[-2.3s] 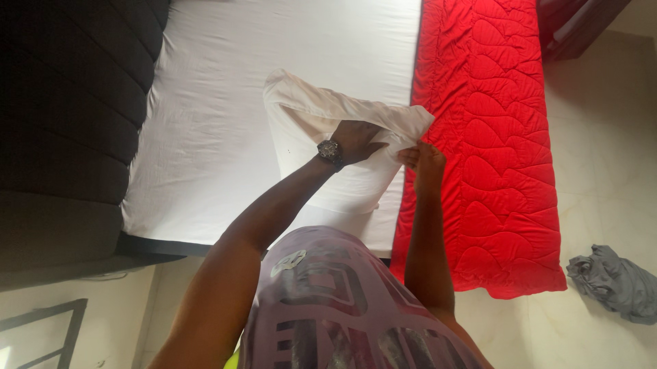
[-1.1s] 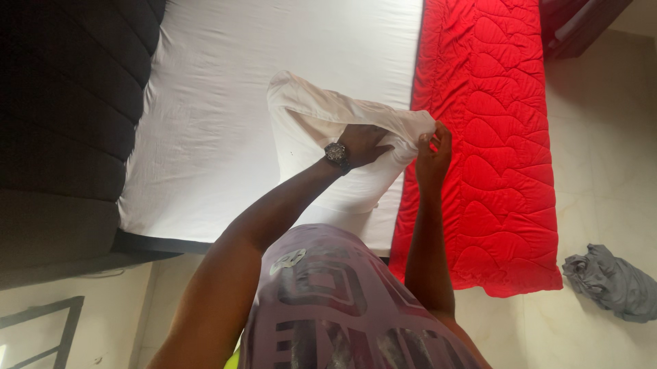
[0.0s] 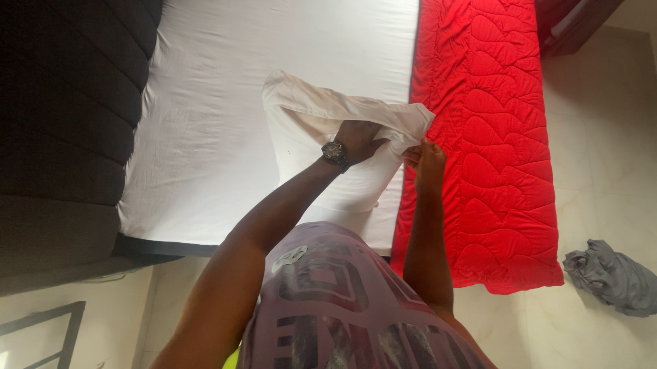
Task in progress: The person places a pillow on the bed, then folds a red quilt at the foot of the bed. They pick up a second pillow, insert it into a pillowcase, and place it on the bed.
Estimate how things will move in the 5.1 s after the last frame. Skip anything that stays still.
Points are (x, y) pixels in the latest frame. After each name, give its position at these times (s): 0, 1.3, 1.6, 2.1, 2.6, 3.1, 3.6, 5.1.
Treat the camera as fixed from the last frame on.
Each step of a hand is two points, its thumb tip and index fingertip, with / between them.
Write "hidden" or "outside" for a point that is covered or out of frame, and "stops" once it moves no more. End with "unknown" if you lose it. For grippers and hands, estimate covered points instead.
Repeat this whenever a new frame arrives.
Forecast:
pillow in white pillowcase: (339, 145) (330, 142) (329, 142) (324, 141) (326, 148) (329, 150) (326, 154) (325, 159)
left hand: (388, 139)/(385, 121) (380, 140)/(373, 124) (379, 138)/(371, 122) (368, 132)/(361, 117) (383, 145)/(368, 125) (378, 153)/(374, 142) (382, 161)/(375, 145) (383, 166)/(377, 148)
right hand: (425, 140)/(419, 145) (403, 150)/(411, 140) (395, 146)/(401, 144) (383, 158)/(386, 161) (405, 155)/(404, 150) (403, 142)/(409, 136) (416, 148)/(414, 147) (420, 159)/(417, 157)

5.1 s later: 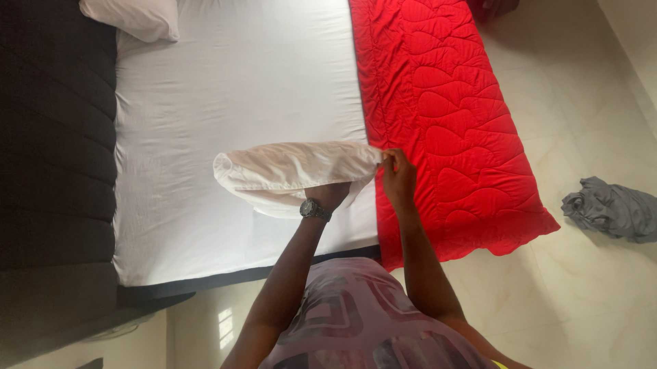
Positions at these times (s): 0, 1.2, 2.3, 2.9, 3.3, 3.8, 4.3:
pillow in white pillowcase: (297, 176) (299, 165) (299, 167) (303, 167) (306, 169) (308, 168) (303, 161)
left hand: (353, 170)/(344, 154) (325, 179)/(311, 161) (210, 156)/(218, 148) (214, 162)/(222, 153) (217, 163)/(233, 161) (220, 171)/(233, 171) (225, 176)/(228, 169)
right hand: (387, 154)/(385, 153) (357, 149)/(373, 136) (358, 156)/(369, 146) (362, 156)/(373, 145) (365, 154)/(381, 142) (379, 167)/(376, 180) (370, 159)/(368, 159)

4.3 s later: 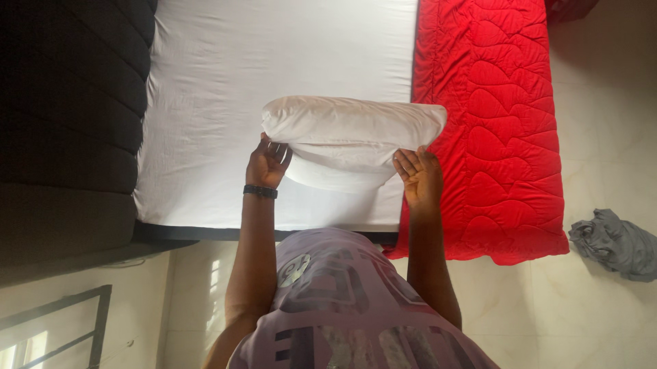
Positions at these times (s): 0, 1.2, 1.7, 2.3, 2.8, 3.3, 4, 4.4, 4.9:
pillow in white pillowcase: (350, 138) (354, 136) (351, 134) (349, 133) (349, 141) (340, 165) (343, 191) (344, 221) (342, 236)
left hand: (265, 138)/(268, 131) (343, 151)/(341, 135) (345, 142)/(346, 134) (340, 136)/(346, 126) (338, 139)/(339, 133) (328, 168)/(329, 164) (336, 196)/(334, 190) (336, 229)/(333, 224) (335, 249)/(336, 246)
right hand: (423, 151)/(420, 151) (425, 151)/(418, 145) (421, 153)/(414, 149) (415, 154)/(409, 153) (415, 169)/(409, 170) (404, 192)/(425, 178) (398, 208)/(414, 188) (398, 242)/(417, 223) (401, 257)/(413, 245)

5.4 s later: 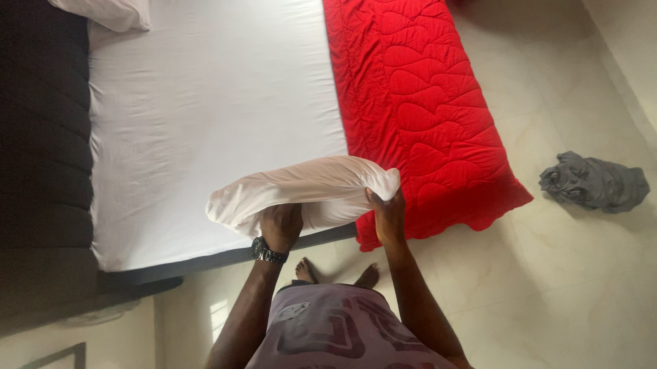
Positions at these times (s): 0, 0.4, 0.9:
pillow in white pillowcase: (303, 195) (334, 192) (336, 183)
left hand: (296, 202)/(297, 198) (329, 203)/(332, 198) (328, 194)/(331, 193)
right hand: (369, 190)/(376, 176) (397, 182)/(402, 167) (392, 164)/(395, 150)

